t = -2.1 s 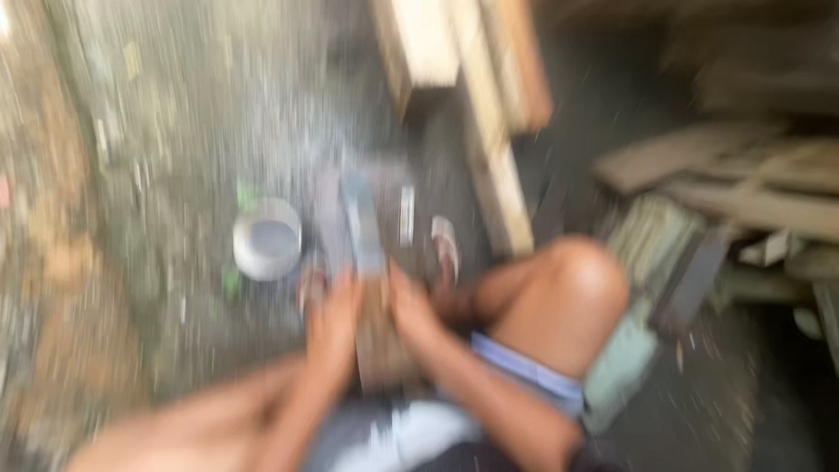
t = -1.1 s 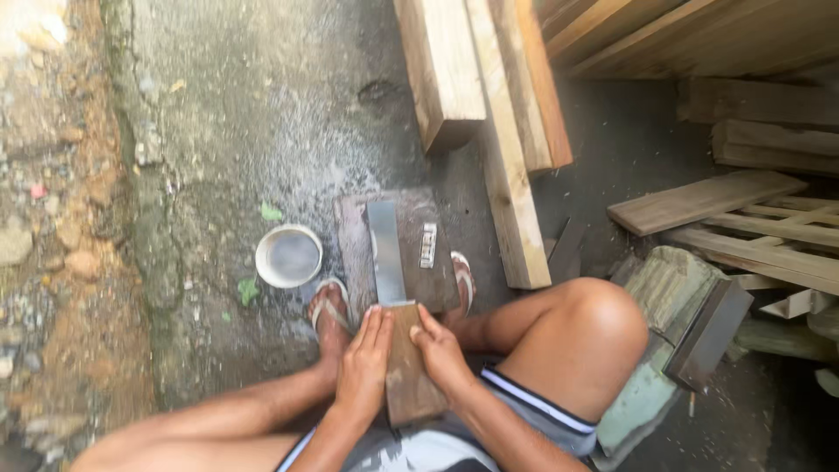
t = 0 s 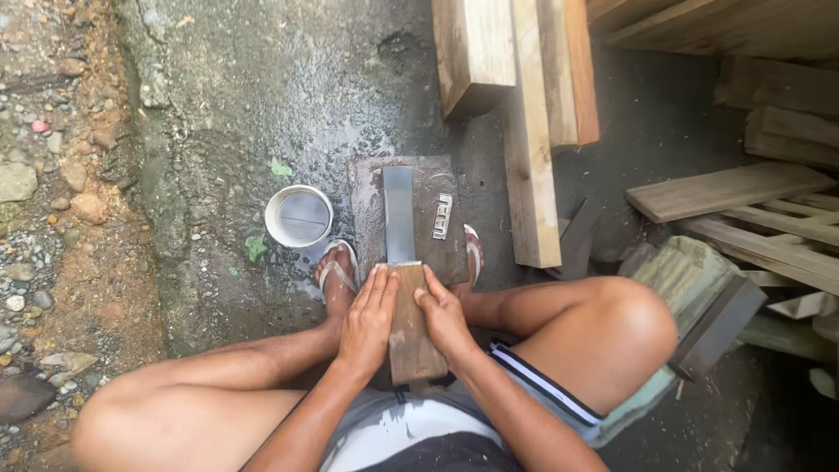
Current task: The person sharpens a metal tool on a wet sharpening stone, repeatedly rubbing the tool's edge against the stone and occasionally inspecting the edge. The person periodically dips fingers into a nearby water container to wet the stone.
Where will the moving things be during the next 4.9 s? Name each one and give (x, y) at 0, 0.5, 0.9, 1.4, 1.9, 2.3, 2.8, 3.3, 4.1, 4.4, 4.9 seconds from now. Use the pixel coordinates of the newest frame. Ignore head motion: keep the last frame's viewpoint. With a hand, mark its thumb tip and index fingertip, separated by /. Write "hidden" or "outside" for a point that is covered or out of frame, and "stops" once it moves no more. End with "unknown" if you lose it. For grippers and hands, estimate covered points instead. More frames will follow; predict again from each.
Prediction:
wooden holder with metal blade: (412, 323) (408, 313) (409, 310) (413, 345) (427, 386) (420, 358) (416, 339) (428, 363) (417, 391) (422, 399) (420, 283)
left hand: (379, 305)/(390, 268) (373, 292)/(384, 261) (379, 298)/(391, 270) (383, 326)/(395, 292) (340, 353)/(351, 324) (289, 228)/(293, 227) (341, 220)/(343, 234) (386, 346)/(403, 301) (387, 349)/(404, 306) (384, 306)/(397, 266) (385, 310)/(397, 268)
right hand: (419, 290)/(423, 268) (415, 281)/(421, 257) (415, 286)/(418, 263) (422, 302)/(427, 278) (443, 366)/(455, 316) (428, 322)/(434, 288) (425, 304)/(430, 275) (442, 347)/(445, 310) (426, 287)/(436, 260) (426, 294)/(436, 267) (423, 304)/(433, 276)

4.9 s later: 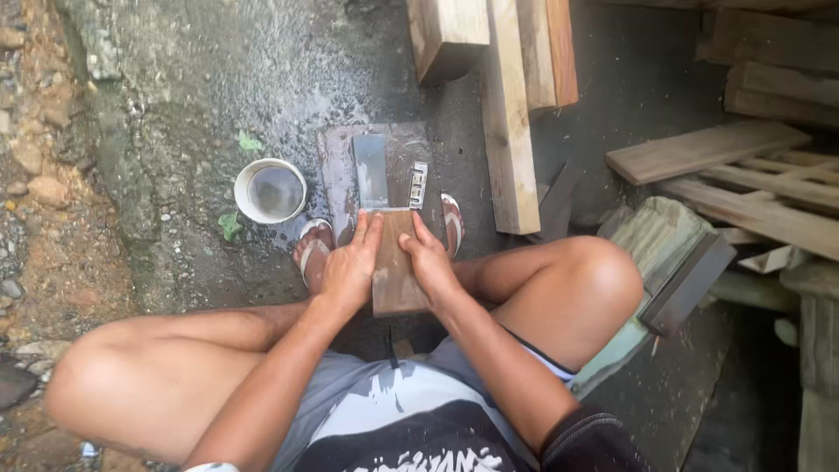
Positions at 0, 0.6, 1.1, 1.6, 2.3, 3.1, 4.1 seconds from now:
wooden holder with metal blade: (396, 261) (394, 263) (414, 338) (402, 257) (388, 315) (379, 265) (386, 238)
left hand: (365, 289)/(372, 248) (373, 273)/(375, 230) (380, 306)/(393, 263) (374, 276)/(384, 246) (352, 270)/(365, 227) (338, 265)/(347, 224) (356, 261)/(364, 222)
right hand: (400, 280)/(409, 254) (399, 277)/(407, 251) (402, 243)/(410, 216) (396, 282)/(404, 256) (388, 263)/(395, 238) (388, 270)/(392, 241) (394, 271)/(399, 244)

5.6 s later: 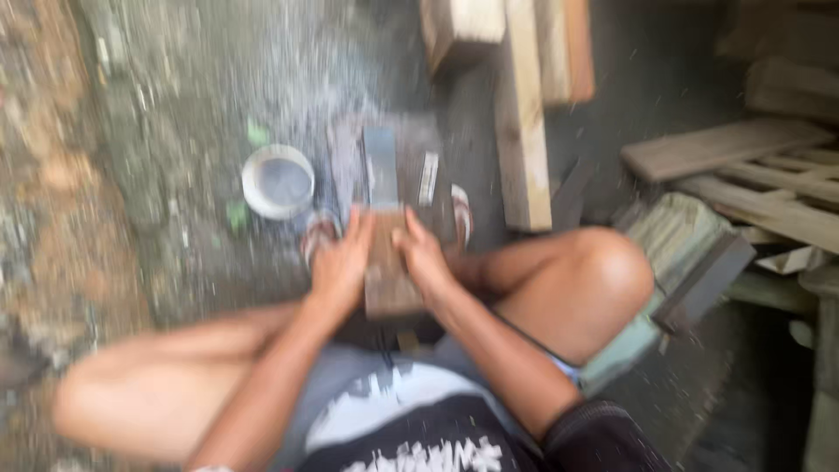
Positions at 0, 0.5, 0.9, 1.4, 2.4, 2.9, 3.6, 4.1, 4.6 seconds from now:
wooden holder with metal blade: (389, 262) (401, 295) (437, 308) (443, 281) (458, 274) (454, 276) (449, 271) (445, 269) (454, 273)
left hand: (359, 288)/(368, 255) (359, 296)/(375, 243) (360, 235)/(371, 218) (431, 242)/(423, 231) (451, 214)/(476, 222) (465, 209)/(471, 238) (455, 212)/(459, 229) (468, 223)/(458, 232) (470, 236)/(464, 239)
right hand: (401, 282)/(408, 259) (411, 266)/(423, 226) (453, 296)/(468, 242) (450, 264)/(464, 216) (467, 232)/(429, 232) (440, 227)/(422, 225) (430, 223)/(414, 221) (447, 219)/(403, 228) (452, 224)/(413, 228)

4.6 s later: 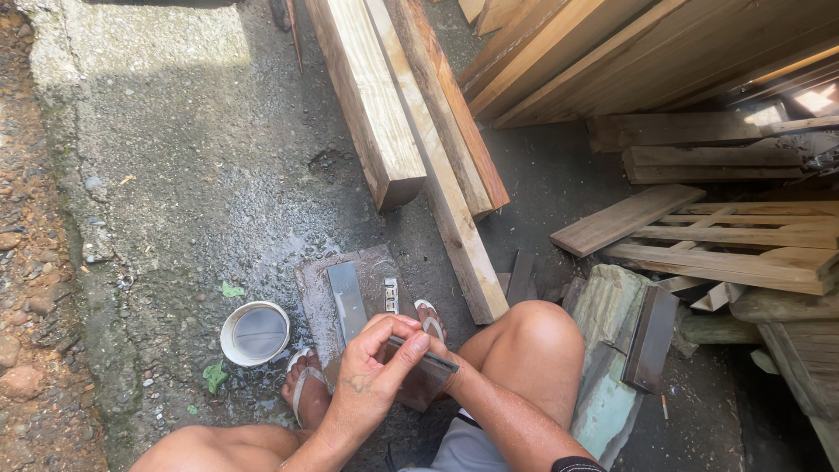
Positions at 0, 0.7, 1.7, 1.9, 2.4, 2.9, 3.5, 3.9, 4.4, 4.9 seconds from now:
wooden holder with metal blade: (421, 374) (424, 376) (425, 377) (427, 377) (427, 383) (418, 397) (381, 404) (375, 405) (384, 413) (371, 379)
left hand: (419, 340)/(416, 342) (425, 386)/(426, 358) (421, 368)/(421, 351) (423, 371)/(427, 354) (420, 366)/(425, 353) (265, 331)/(276, 334) (253, 310)/(259, 319) (336, 370)/(352, 358) (345, 413)/(347, 358) (347, 405)/(344, 346)
right hand: (414, 323)/(379, 335) (417, 348)/(389, 353) (412, 343)/(383, 359) (409, 341)/(385, 358) (408, 340)/(383, 365) (428, 366)/(416, 368) (376, 365)/(369, 362) (369, 365)/(368, 334) (384, 372)/(383, 349) (379, 363)/(380, 343)

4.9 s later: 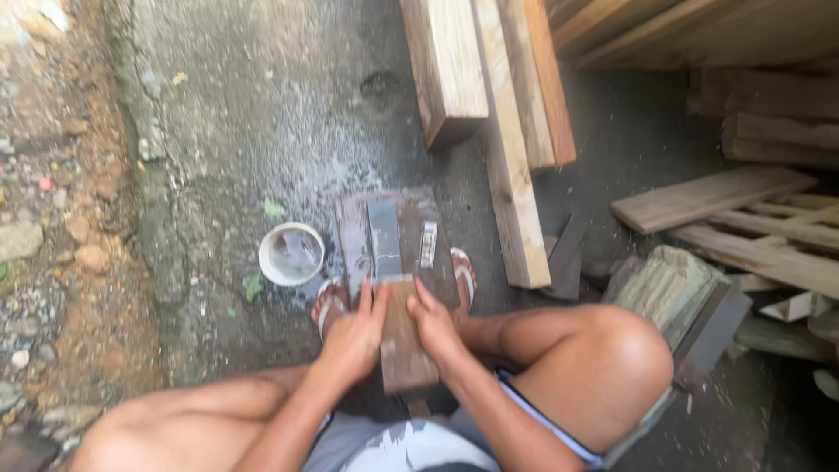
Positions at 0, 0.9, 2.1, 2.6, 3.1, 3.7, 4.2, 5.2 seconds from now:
wooden holder with metal blade: (402, 333) (413, 347) (410, 347) (418, 376) (391, 321) (384, 320) (399, 367) (413, 363)
left hand: (377, 353)/(381, 298) (378, 340)/(389, 291) (381, 360)/(391, 310) (382, 352)/(392, 310) (357, 350)/(372, 302) (357, 360)/(362, 307) (358, 319)/(365, 273) (371, 348)/(378, 296)
right hand: (412, 319)/(415, 299) (418, 320)/(423, 295) (418, 336)/(421, 312) (410, 296)/(410, 275) (404, 334)/(401, 316) (395, 316)/(400, 292) (396, 292)/(399, 270) (412, 305)/(417, 286)

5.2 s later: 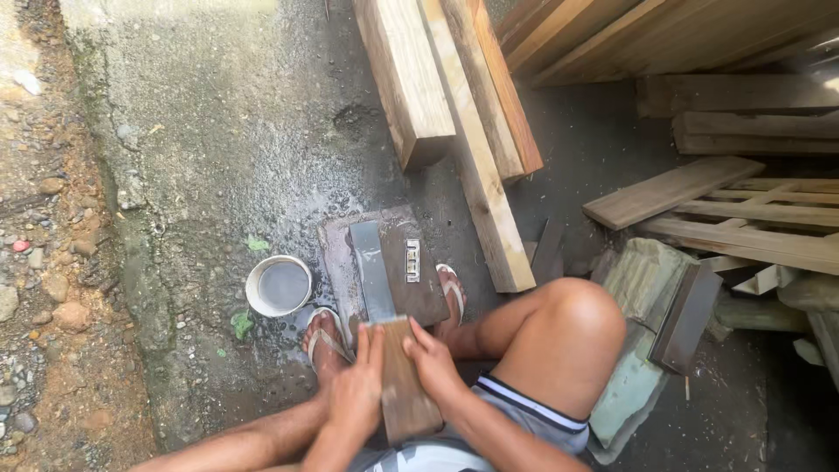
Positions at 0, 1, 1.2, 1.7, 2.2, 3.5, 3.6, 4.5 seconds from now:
wooden holder with metal blade: (404, 380) (398, 340) (406, 366) (393, 329) (389, 375) (399, 358) (396, 321) (393, 311)
left hand: (361, 368)/(365, 315) (376, 365)/(372, 311) (377, 380)/(380, 326) (359, 363)/(368, 310) (351, 362)/(356, 316) (370, 388)/(377, 347) (371, 387)/(379, 345) (366, 339)/(370, 296)
right hand: (399, 323)/(402, 303) (402, 313)/(406, 292) (406, 312)/(410, 291) (404, 331)/(405, 313) (385, 314)/(392, 293) (390, 327)/(389, 314) (394, 330)/(393, 317) (393, 339)/(396, 322)

